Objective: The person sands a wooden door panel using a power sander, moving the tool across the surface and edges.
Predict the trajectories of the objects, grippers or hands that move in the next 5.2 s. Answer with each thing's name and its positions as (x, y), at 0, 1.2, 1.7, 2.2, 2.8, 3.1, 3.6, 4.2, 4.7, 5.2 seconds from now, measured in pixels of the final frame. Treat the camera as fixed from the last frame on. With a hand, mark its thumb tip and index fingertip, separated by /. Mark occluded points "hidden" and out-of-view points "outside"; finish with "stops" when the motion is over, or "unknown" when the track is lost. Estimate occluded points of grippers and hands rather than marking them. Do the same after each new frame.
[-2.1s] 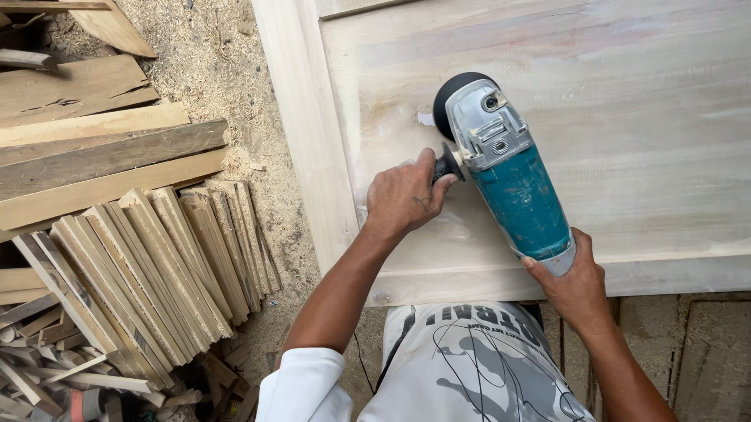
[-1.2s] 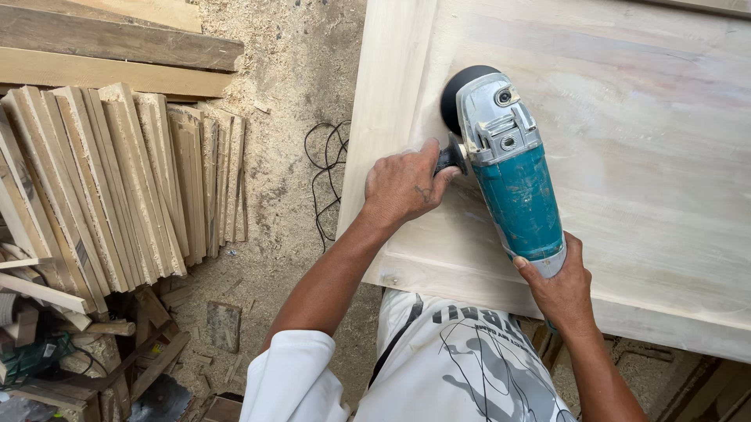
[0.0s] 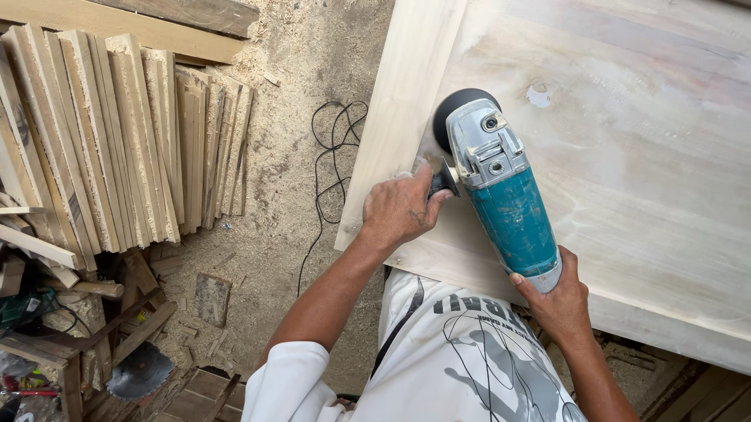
teal and silver power sander: (501, 188) (496, 192) (503, 203) (547, 210) (570, 208) (603, 202) (559, 182) (635, 193) (595, 165) (550, 139)
left hand: (448, 194)/(422, 181) (446, 199)/(421, 192) (453, 212)/(427, 205) (498, 207)/(476, 195) (526, 202)/(500, 186) (562, 188)/(533, 174) (518, 179)/(490, 164) (597, 175)/(566, 159) (547, 149)/(518, 134) (495, 129)/(466, 118)
right hand: (512, 276)/(554, 247) (510, 279)/(552, 251) (514, 289)/(555, 261) (535, 293)/(575, 277) (551, 295)/(592, 277) (570, 287)/(606, 277) (548, 276)/(590, 253) (590, 281)/(623, 273) (567, 257)/(604, 245) (536, 236)/(577, 221)

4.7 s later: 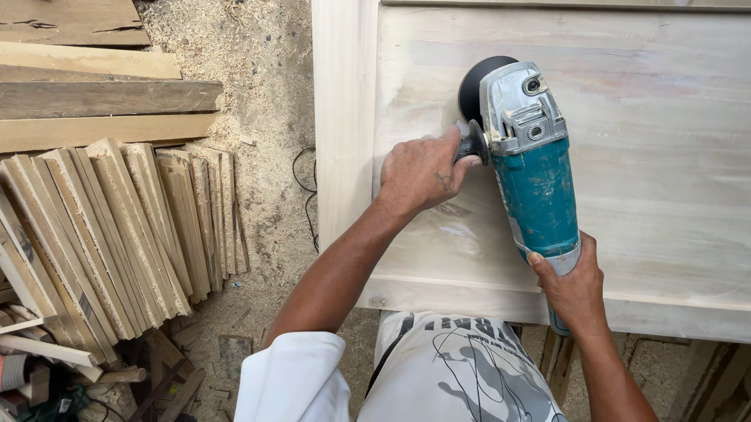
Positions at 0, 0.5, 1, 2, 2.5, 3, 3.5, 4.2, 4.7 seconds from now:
teal and silver power sander: (528, 164) (479, 150) (464, 133) (451, 126) (443, 128) (445, 119) (463, 121) (468, 127) (437, 129)
left hand: (474, 161)/(448, 152) (422, 154)/(397, 149) (405, 142)/(380, 138) (390, 135)/(364, 133) (382, 141)/(359, 142) (386, 130)/(361, 129) (405, 130)/(379, 130) (410, 134)/(384, 134) (380, 138)/(354, 135)
right hand: (529, 253)/(567, 234) (493, 240)/(534, 217) (490, 227)/(529, 201) (481, 216)/(520, 188) (476, 218)/(514, 188) (472, 213)/(513, 186) (489, 217)/(530, 190) (487, 224)/(527, 200) (462, 223)/(505, 192)

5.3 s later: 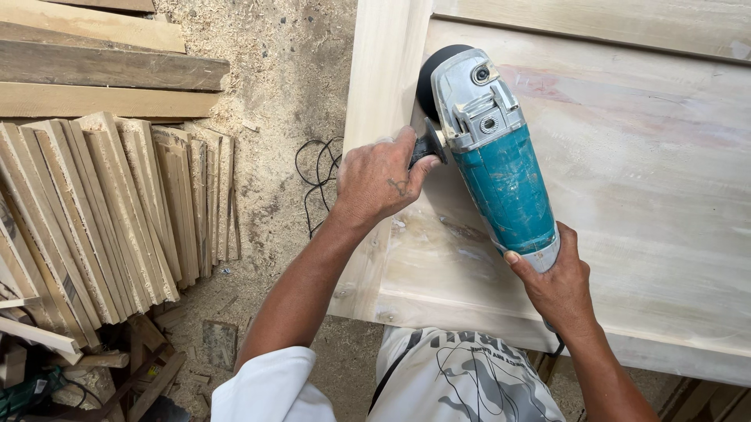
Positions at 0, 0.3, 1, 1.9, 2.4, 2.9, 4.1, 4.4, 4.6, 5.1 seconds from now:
teal and silver power sander: (490, 154) (490, 162) (542, 169) (596, 176) (528, 141) (515, 136) (586, 150) (611, 151) (612, 149) (549, 141)
left hand: (436, 160)/(408, 155) (434, 170)/(405, 164) (491, 168)/(460, 160) (549, 165)/(518, 152) (470, 143)/(441, 132) (456, 141)/(425, 134) (542, 142)/(508, 132) (569, 142)/(534, 131) (571, 141)/(535, 131) (498, 136)/(467, 127)
right hand: (506, 255)/(550, 224) (505, 261)/(548, 229) (538, 268)/(580, 243) (568, 268)/(601, 256) (525, 247)/(567, 219) (523, 239)/(561, 210) (573, 248)/(613, 224) (588, 249)/(628, 230) (592, 249)/(628, 229) (550, 243)/(587, 212)

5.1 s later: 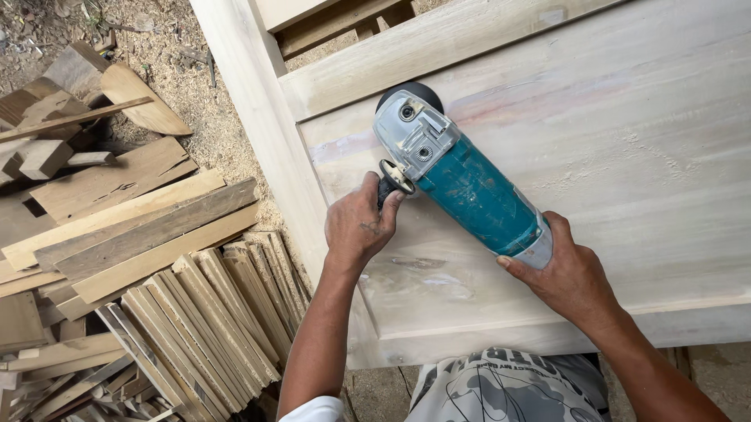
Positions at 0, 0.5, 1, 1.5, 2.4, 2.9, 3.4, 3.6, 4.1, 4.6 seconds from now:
teal and silver power sander: (458, 173) (449, 179) (512, 169) (594, 157) (398, 182) (440, 176) (469, 185) (461, 184) (541, 168) (623, 179)
left hand: (402, 192)/(377, 194) (396, 196)/(372, 197) (453, 179)/(424, 184) (535, 160)/(496, 158) (346, 206)/(327, 205) (385, 198)/(362, 202) (408, 197)/(383, 196) (408, 197)/(383, 197) (486, 174)/(453, 176) (573, 172)/(535, 169)
right hand: (504, 264)/(542, 216) (496, 263)/(538, 212) (550, 259)/(598, 219) (608, 263)/(664, 233) (449, 258)/(485, 207) (491, 258)/(533, 213) (505, 270)/(547, 229) (498, 274)/(536, 229) (562, 264)/(607, 228) (616, 276)/(665, 252)

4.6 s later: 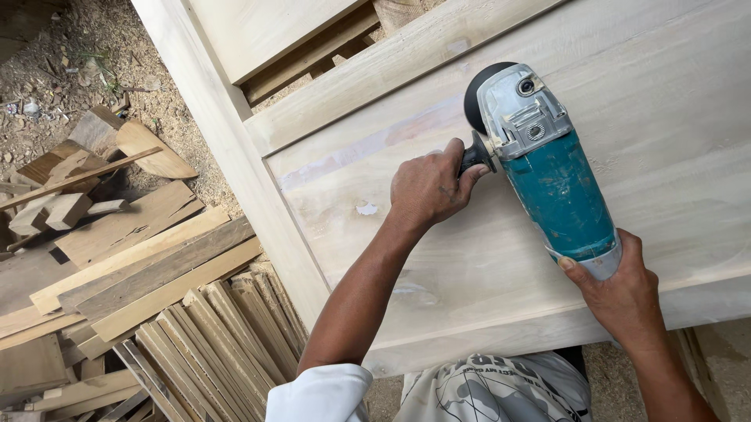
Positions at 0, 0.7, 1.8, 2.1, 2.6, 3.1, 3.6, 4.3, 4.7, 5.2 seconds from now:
teal and silver power sander: (544, 165) (467, 178) (453, 178) (500, 164) (548, 159) (428, 196) (514, 168) (643, 136) (555, 161) (566, 163)
left hand: (485, 165)/(456, 167) (414, 189)/(389, 192) (399, 190)/(375, 193) (446, 172)/(416, 179) (490, 158)/(459, 163) (377, 213)/(357, 214) (457, 173)/(428, 175) (589, 131)/(545, 134) (502, 168)/(469, 173) (505, 160)/(474, 165)
right hand: (562, 262)/(613, 231) (503, 264)/(542, 222) (491, 263)/(533, 219) (527, 255)/(573, 218) (562, 253)/(611, 223) (468, 276)/(505, 231) (538, 259)/(583, 218) (645, 239)/(688, 216) (580, 255)/(617, 218) (592, 261)/(638, 220)

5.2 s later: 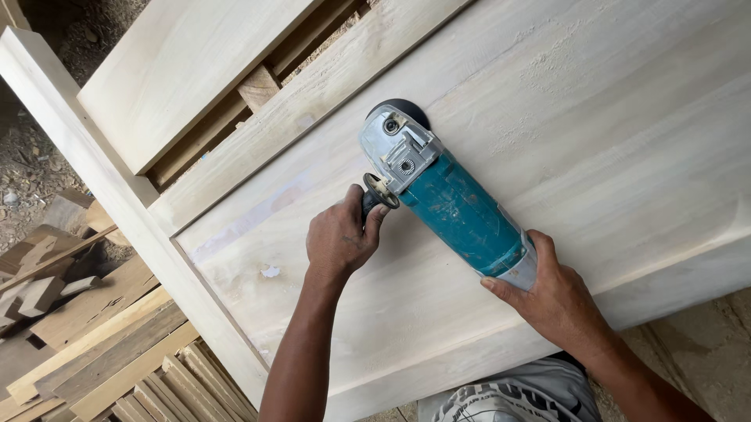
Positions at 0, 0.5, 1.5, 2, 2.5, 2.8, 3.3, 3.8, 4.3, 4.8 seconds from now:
teal and silver power sander: (446, 191) (542, 136) (499, 145) (471, 161) (535, 132) (538, 148) (657, 69) (576, 96) (458, 150) (491, 142)
left hand: (385, 201)/(361, 209) (484, 148)/(449, 159) (443, 160)/(415, 175) (415, 183)/(393, 187) (501, 129)/(476, 137) (501, 119)/(475, 126) (592, 69)/(546, 77) (515, 101)/(470, 116) (399, 170)/(373, 181) (428, 162)/(397, 174)
right hand: (489, 281)/(531, 231) (581, 228)/(620, 184) (544, 232)/(577, 188) (521, 244)/(556, 193) (643, 225)/(653, 157) (619, 228)/(646, 152) (683, 169)/(732, 114) (609, 192)/(649, 139) (511, 234)/(542, 171) (542, 225)/(576, 163)

